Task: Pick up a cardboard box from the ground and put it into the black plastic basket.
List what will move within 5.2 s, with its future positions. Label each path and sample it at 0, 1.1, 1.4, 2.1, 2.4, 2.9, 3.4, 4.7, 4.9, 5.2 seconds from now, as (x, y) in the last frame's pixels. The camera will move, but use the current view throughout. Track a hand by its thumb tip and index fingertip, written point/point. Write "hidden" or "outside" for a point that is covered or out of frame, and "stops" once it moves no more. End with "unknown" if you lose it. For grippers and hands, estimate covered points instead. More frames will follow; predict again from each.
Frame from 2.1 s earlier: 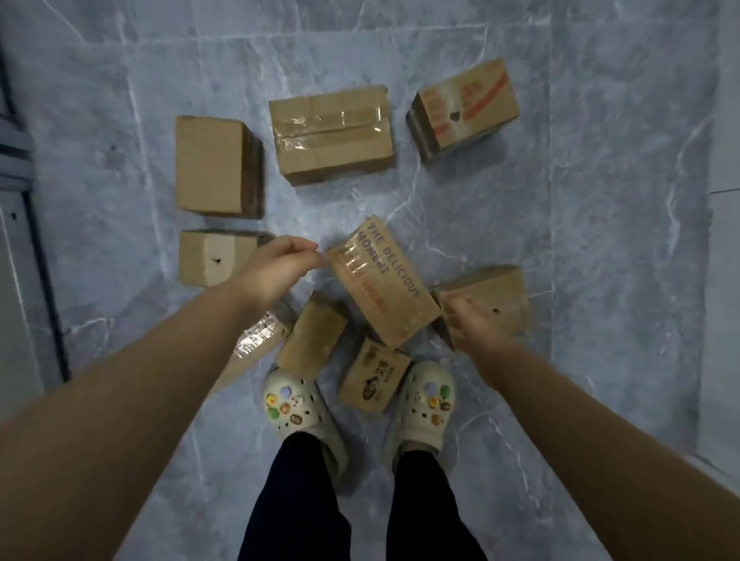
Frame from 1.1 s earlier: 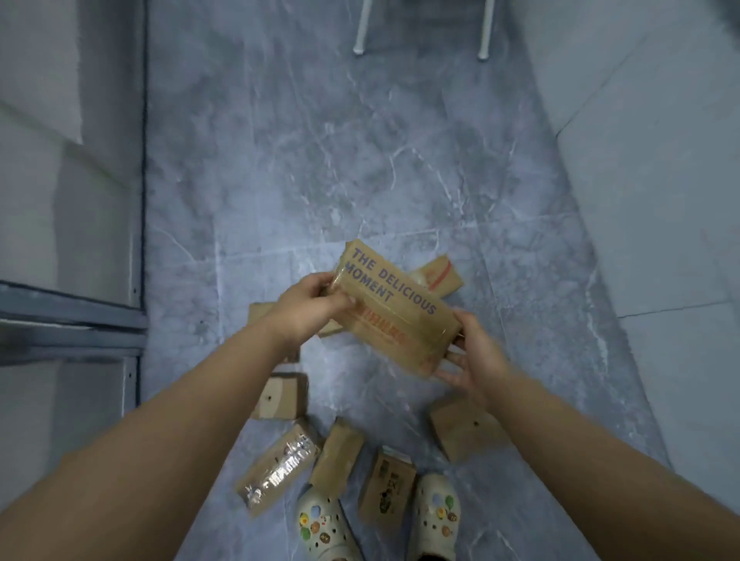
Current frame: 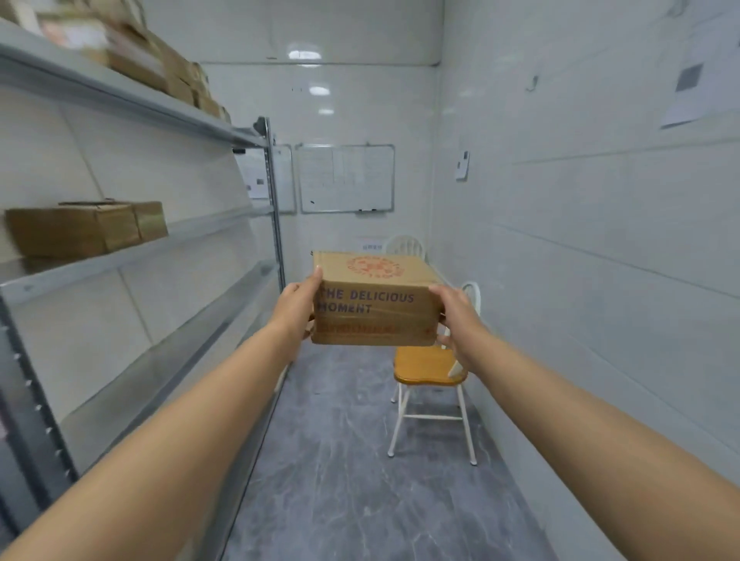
cardboard box printed "THE DELICIOUS MOMENT": (376, 298) (386, 286) (381, 286) (383, 297) (363, 329) (314, 392) (155, 457) hidden hidden hidden
left hand: (319, 262)/(323, 286) (317, 251)/(325, 274) (323, 274)/(321, 294) (320, 280)/(316, 269) (312, 309)/(284, 300) (251, 387)/(245, 396) (11, 460)/(58, 473) unknown
right hand: (429, 286)/(427, 290) (451, 293)/(451, 296) (465, 315)/(442, 275) (441, 292)/(428, 311) (422, 293)/(402, 315) (363, 334)/(341, 362) (240, 362)/(207, 406) unknown

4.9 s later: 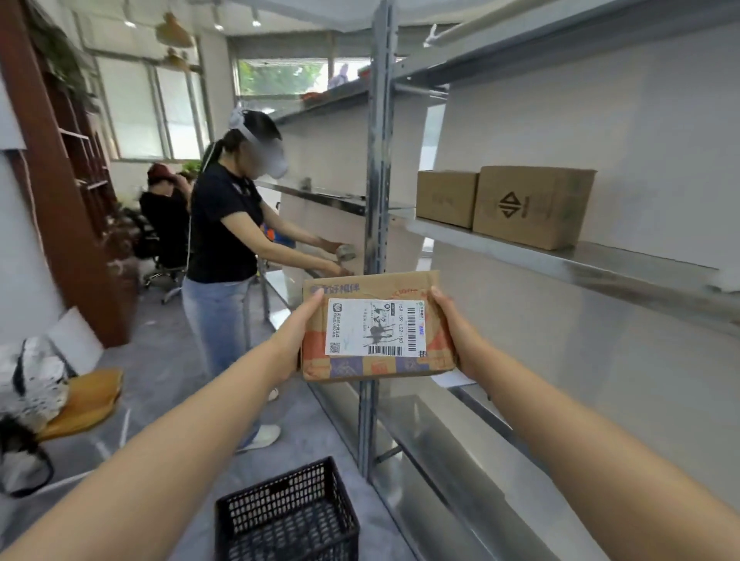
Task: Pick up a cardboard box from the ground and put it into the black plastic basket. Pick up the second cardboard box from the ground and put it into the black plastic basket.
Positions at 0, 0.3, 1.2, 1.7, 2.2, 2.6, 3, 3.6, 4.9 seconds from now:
cardboard box printed "THE DELICIOUS MOMENT": (377, 325) (319, 337) (245, 313) (231, 360) (250, 456) (258, 525) (255, 546) (251, 548) hidden
left hand: (323, 292)/(346, 308) (274, 313)/(287, 325) (213, 302)/(217, 318) (223, 345)/(228, 355) (239, 437)/(238, 450) (244, 502)/(242, 518) (238, 534)/(236, 545) (233, 540)/(230, 549) (238, 257)/(238, 262)
right hand: (430, 292)/(407, 313) (367, 301)/(347, 320) (256, 307)/(276, 303) (245, 349)/(248, 351) (260, 441)/(260, 448) (268, 509)/(266, 520) (262, 526)/(262, 538) (257, 528)/(264, 535) (254, 257)/(254, 263)

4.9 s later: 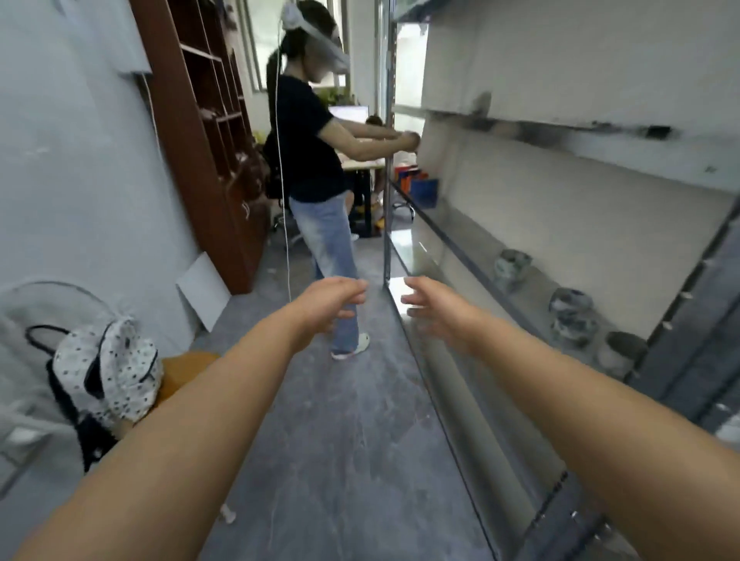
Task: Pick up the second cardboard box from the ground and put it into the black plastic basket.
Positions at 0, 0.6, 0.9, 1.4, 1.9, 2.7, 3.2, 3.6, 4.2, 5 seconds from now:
left hand: (367, 279)/(366, 283) (540, 138)/(520, 153) (668, 100)/(608, 107) unknown
right hand: (402, 277)/(399, 283) (586, 137)/(568, 155) outside/(718, 160) unknown

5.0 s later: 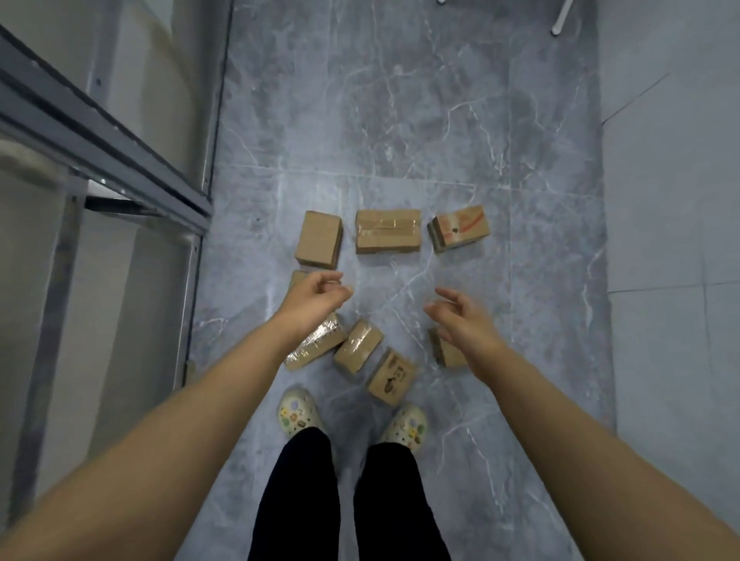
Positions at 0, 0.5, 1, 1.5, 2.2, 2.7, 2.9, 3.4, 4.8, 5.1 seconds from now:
small taped cardboard box with a white label: (358, 346) (358, 346) (366, 345) (391, 307) hidden hidden hidden hidden hidden hidden
left hand: (348, 289)/(343, 278) (359, 346)/(356, 346) (369, 352)/(364, 348) (374, 308)/(372, 316) unknown
right hand: (423, 304)/(432, 289) (391, 341)/(400, 331) (372, 338)/(373, 326) (418, 303)/(426, 306) unknown

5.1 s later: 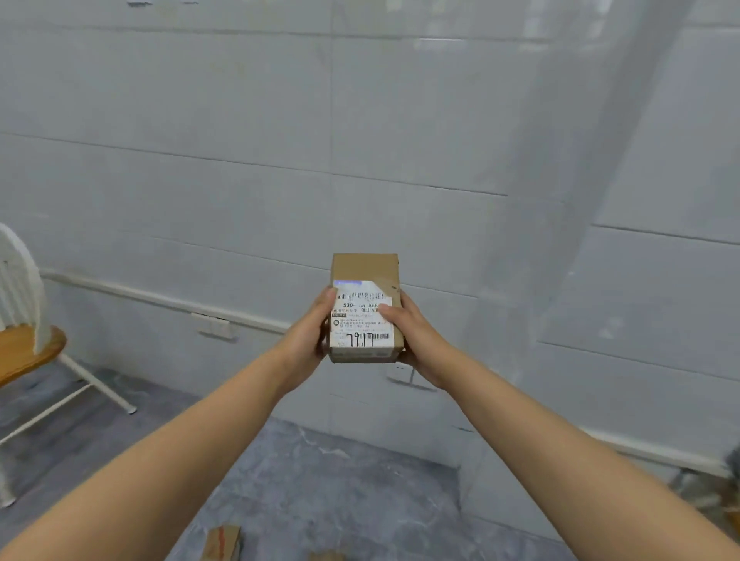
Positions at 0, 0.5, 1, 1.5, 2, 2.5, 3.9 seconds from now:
small taped cardboard box with a white label: (365, 308) (708, 364) outside hidden hidden hidden outside
left hand: (335, 292)/(360, 295) (684, 331)/(708, 346) outside unknown
right hand: (376, 308)/(378, 285) (739, 369)/(736, 337) outside unknown

